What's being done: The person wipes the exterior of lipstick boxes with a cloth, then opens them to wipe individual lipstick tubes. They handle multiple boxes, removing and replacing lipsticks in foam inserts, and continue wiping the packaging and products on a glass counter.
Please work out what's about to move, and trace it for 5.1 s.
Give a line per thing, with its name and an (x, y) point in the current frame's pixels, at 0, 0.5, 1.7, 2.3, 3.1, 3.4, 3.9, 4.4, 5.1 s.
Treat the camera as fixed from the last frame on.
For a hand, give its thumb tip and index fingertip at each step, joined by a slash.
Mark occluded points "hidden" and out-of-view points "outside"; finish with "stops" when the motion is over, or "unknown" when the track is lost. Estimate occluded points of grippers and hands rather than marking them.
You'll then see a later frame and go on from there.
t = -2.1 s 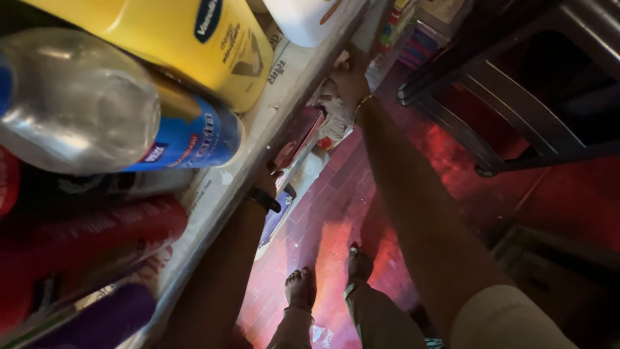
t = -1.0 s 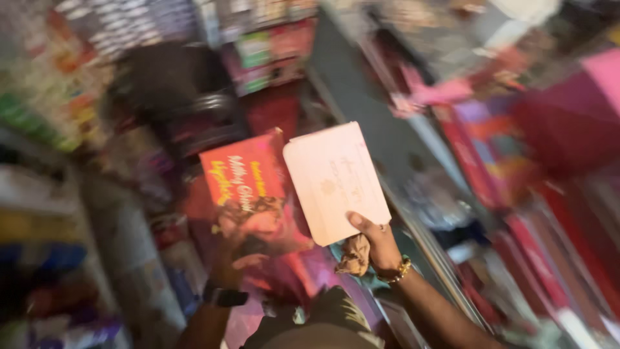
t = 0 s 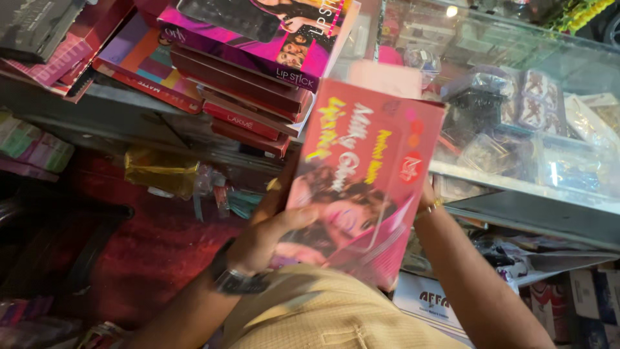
red Milky Glow lipstick box: (358, 184) (441, 115) (494, 118) (530, 111) (530, 107) (516, 101) (517, 96) (564, 65) (511, 77)
pale pink Glemchoice box: (386, 80) (344, 70) stops
brown wiping cloth: (430, 221) (524, 171) (511, 43) (523, 111) (541, 88) (544, 90) (508, 56) (496, 61) (535, 83)
left hand: (311, 212)/(314, 149) (403, 134)/(410, 127) (468, 92)/(437, 77) (487, 132)/(489, 67) (477, 147)/(496, 50) (474, 156)/(469, 67) (492, 151)/(468, 71) (502, 146)/(486, 65) (482, 139)/(461, 60)
right hand: (411, 150)/(393, 139) (583, 152)/(545, 143) (499, 64)/(515, 28) (546, 140)/(525, 109) (506, 92)/(523, 77) (528, 81)/(552, 60) (505, 59)/(537, 17) (479, 84)/(486, 39) (515, 81)/(524, 43)

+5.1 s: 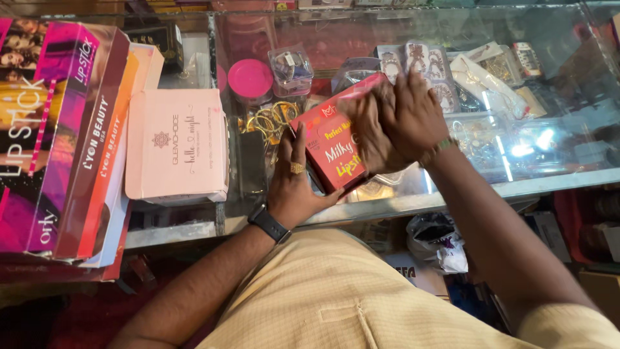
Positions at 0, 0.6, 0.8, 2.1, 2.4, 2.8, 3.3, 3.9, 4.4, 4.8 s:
red Milky Glow lipstick box: (347, 134) (348, 141) (354, 138) (345, 122) (371, 126) (327, 134) (344, 90) (296, 88) (290, 91) (309, 76)
brown wiping cloth: (376, 131) (359, 117) (408, 124) (328, 119) (323, 113) (347, 109) (406, 93) (324, 167) (316, 196) (365, 86)
left hand: (341, 190)/(296, 127) (341, 195)/(296, 124) (336, 197)/(280, 131) (331, 172)/(303, 131) (320, 158)/(316, 134) (298, 141)/(288, 122) (294, 120)/(300, 108) (282, 128)/(302, 120) (273, 134)/(302, 122) (275, 132)/(289, 119)
right hand: (359, 131)/(359, 96) (347, 130)/(354, 90) (403, 130)/(409, 111) (353, 137)/(341, 113) (324, 139)/(322, 119) (332, 157)/(327, 136) (383, 123)/(399, 91) (332, 178)/(322, 143) (339, 221)/(320, 212) (360, 107)/(354, 88)

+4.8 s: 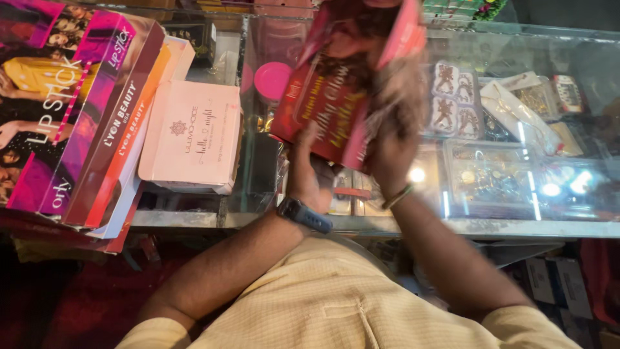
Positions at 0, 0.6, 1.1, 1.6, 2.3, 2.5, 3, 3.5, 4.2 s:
red Milky Glow lipstick box: (347, 80) (354, 75) (338, 82) (338, 89) (358, 139) (330, 121) (368, 162) (365, 148) (346, 158)
brown wiping cloth: (399, 97) (411, 79) (371, 89) (339, 140) (386, 19) (399, 94) (450, 70) (431, 82) (405, 98)
left hand: (306, 126)/(321, 117) (309, 125)/(319, 109) (327, 115)/(350, 111) (317, 134)/(345, 126) (325, 188)/(334, 168) (303, 164)/(311, 144) (322, 198)/(324, 116) (315, 113)/(303, 81) (300, 159)/(293, 115)
right hand: (390, 117)/(389, 98) (393, 117)/(413, 82) (356, 145)/(364, 114) (334, 161)/(334, 150) (394, 38)/(390, 10) (386, 164)/(391, 130) (456, 71)/(429, 71) (430, 139)/(420, 110) (430, 111)/(431, 88)

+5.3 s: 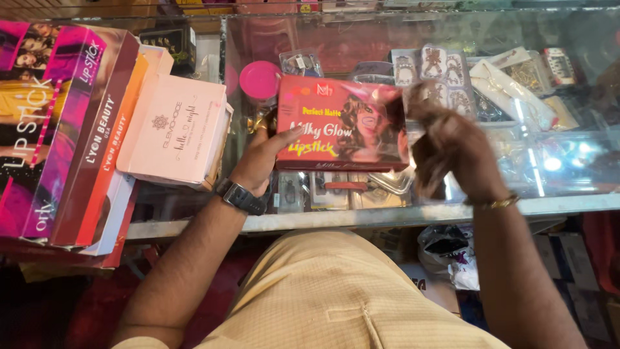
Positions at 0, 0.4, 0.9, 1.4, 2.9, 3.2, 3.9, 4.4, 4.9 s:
red Milky Glow lipstick box: (341, 124) (347, 143) (351, 144) (355, 146) (345, 141) stops
brown wiping cloth: (428, 131) (411, 141) (430, 138) (426, 163) (386, 186) (351, 201) (340, 191) (323, 175) (325, 178)
bright pink lipstick tube: hidden hidden (377, 170) (377, 170) (358, 139) (343, 154) (277, 160) (273, 152) (271, 144)
left hand: (298, 132)/(300, 119) (316, 197)/(290, 134) unknown
right hand: (437, 137)/(430, 113) (402, 173)/(423, 134) (430, 138)/(442, 122) (457, 164)/(454, 145) (379, 195)/(388, 159) (356, 191)/(362, 171) (319, 199)/(329, 180) (313, 183)/(317, 169) (317, 188)/(321, 178)

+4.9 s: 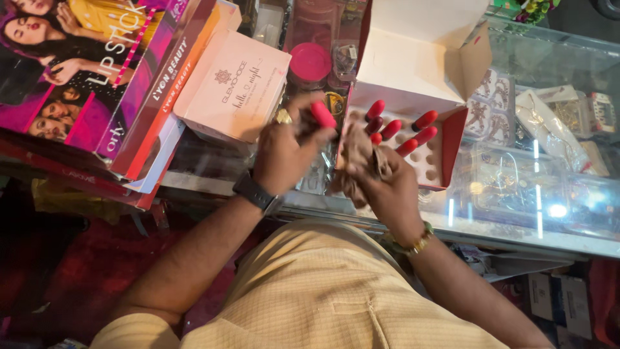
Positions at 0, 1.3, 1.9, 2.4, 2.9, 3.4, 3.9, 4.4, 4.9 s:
brown wiping cloth: (363, 163) (402, 165) (375, 201) (356, 195) (361, 178) (367, 195) (385, 183) (452, 162) (415, 176)
red lipstick tube: hidden (364, 124) (334, 131) (321, 171) (326, 165) (336, 170) (302, 132) (312, 119) (312, 119)
left hand: (329, 135)/(322, 97) (364, 138)/(361, 115) (338, 152)/(342, 134) (333, 186)/(327, 165) (332, 182)/(328, 162) (342, 189)/(338, 162) (310, 144)/(301, 123) (342, 145)/(341, 122) (366, 158)/(366, 144)
right hand: (354, 171)/(359, 162) (399, 164)/(402, 150) (366, 206)/(354, 162) (340, 199)/(357, 174) (334, 195)/(352, 171) (349, 194)/(346, 169) (376, 190)/(375, 175) (450, 167)/(451, 139) (438, 178)/(424, 149)

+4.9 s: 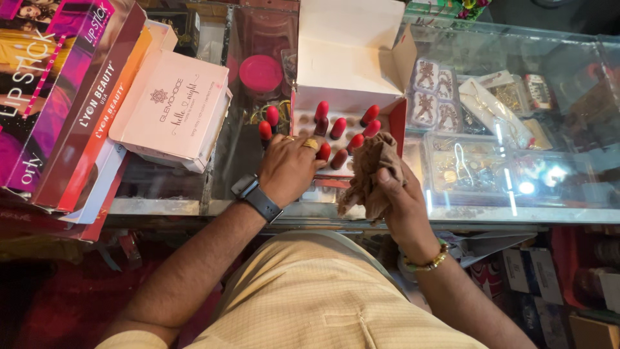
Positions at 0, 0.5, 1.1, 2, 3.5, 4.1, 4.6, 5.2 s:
brown wiping cloth: (370, 174) (304, 181) (323, 168) (328, 183) (402, 158) (333, 222) (327, 151) (341, 152)
red lipstick tube: (323, 152) (292, 144) (297, 160) (305, 171) (251, 153) stops
dusty rose lipstick tube: (339, 158) (339, 158) hidden hidden (341, 155) (308, 154) hidden hidden
left hand: (325, 162)/(323, 148) (287, 152)/(291, 128) (298, 191)/(288, 133) (323, 213)/(308, 144) (345, 169)/(339, 154) (309, 166)/(301, 131) (333, 190)/(320, 161) (342, 196)/(338, 158)
right hand: (388, 174)/(376, 147) (328, 197)/(317, 155) (317, 169)/(307, 155) (321, 190)/(316, 176) (412, 161)/(406, 146) (340, 210)/(336, 185) (337, 154)/(324, 136) (350, 158)/(345, 133)

